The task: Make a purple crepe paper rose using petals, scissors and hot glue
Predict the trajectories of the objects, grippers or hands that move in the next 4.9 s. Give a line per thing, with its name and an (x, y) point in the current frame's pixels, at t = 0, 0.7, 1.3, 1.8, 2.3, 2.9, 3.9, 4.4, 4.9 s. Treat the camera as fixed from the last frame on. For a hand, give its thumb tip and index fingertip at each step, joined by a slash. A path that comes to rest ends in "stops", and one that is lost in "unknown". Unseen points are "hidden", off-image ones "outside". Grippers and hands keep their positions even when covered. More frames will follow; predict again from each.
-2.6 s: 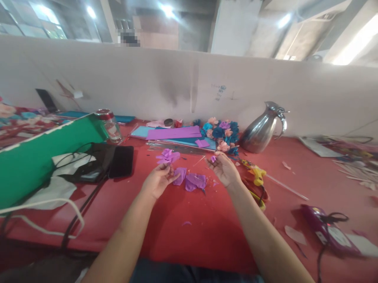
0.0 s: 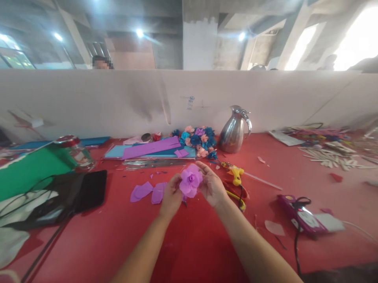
purple crepe paper rose: (190, 180) (181, 175) (178, 173) (177, 168) (179, 171) (182, 174) (180, 174) hidden hidden
purple crepe paper petal: hidden (190, 176) (191, 175) (195, 173) (195, 170) stops
left hand: (190, 184)/(189, 181) (191, 182)/(187, 179) (188, 179)/(185, 179) (182, 176)/(180, 178) unknown
right hand: (197, 176)/(198, 163) (193, 176)/(195, 160) (188, 179)/(190, 178) (196, 172)/(194, 174) (194, 172)/(190, 177) (195, 172)/(192, 184) (194, 174)/(190, 176) stops

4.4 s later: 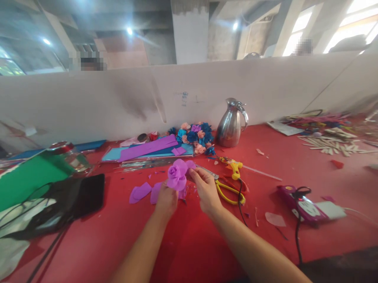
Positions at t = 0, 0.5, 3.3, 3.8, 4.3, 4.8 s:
purple crepe paper rose: hidden hidden hidden (165, 171) (167, 173) (181, 176)
purple crepe paper petal: (190, 166) (191, 167) (187, 170) (185, 184) (191, 183) (201, 198)
yellow hot glue gun: (234, 167) (234, 167) (234, 167) (234, 167) (226, 164) (236, 161)
right hand: (190, 170)/(185, 173) (190, 171)/(186, 174) (190, 172)/(188, 178) (187, 181)/(187, 186) (219, 167)/(218, 167) (234, 167)/(235, 169)

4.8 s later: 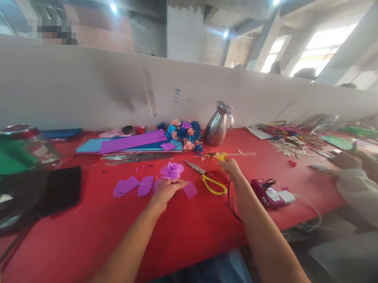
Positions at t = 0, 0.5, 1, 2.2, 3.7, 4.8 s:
purple crepe paper rose: (172, 170) (177, 170) (180, 170) (181, 172) (182, 172) (171, 164)
purple crepe paper petal: (190, 189) (188, 193) (188, 192) (188, 191) (189, 191) (183, 180)
yellow hot glue gun: (221, 158) (227, 173) (215, 195) (215, 193) (215, 194) (217, 161)
left hand: (188, 182)/(187, 184) (185, 184)/(186, 186) (184, 184)/(184, 185) (183, 190)/(185, 190) (183, 190)/(186, 190) (180, 179)/(180, 181)
right hand: (219, 163)/(220, 165) (225, 195)/(223, 184) (218, 202)/(217, 213) (215, 199)/(221, 210) (215, 201)/(219, 212) (200, 168)/(198, 166)

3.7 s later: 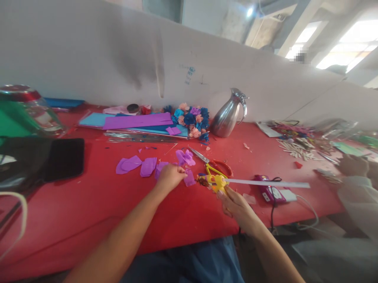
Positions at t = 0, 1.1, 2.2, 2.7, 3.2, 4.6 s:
purple crepe paper rose: (185, 158) (175, 149) (176, 155) (169, 152) (167, 143) (174, 148)
purple crepe paper petal: (190, 178) (186, 166) (200, 139) (193, 142) (191, 144) (190, 147)
yellow hot glue gun: (218, 183) (223, 152) (229, 155) stops
left hand: (185, 175)/(187, 176) (184, 164)/(183, 166) (181, 160)/(179, 162) (178, 157)/(174, 161) (176, 149)/(175, 160) (185, 154)/(183, 149)
right hand: (217, 190)/(219, 201) (204, 156)/(202, 154) (207, 137)/(205, 141) (200, 139)/(195, 143) (194, 141)/(192, 144) (192, 145)/(187, 147)

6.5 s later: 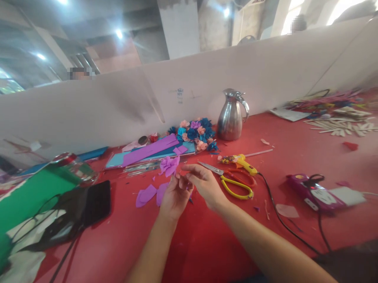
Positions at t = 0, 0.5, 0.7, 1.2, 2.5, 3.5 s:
purple crepe paper rose: (169, 165) (178, 170) (178, 172) (180, 171) (184, 164) (183, 165)
left hand: (177, 172)/(178, 178) (185, 175)/(183, 185) (185, 178)/(182, 181) (186, 178)/(183, 173) (181, 176)/(182, 172) (182, 176)/(180, 174)
right hand: (185, 175)/(183, 169) (182, 176)/(184, 181) (186, 180)/(185, 184) (190, 180)/(182, 174) (184, 174)/(184, 174) (184, 175)/(184, 176)

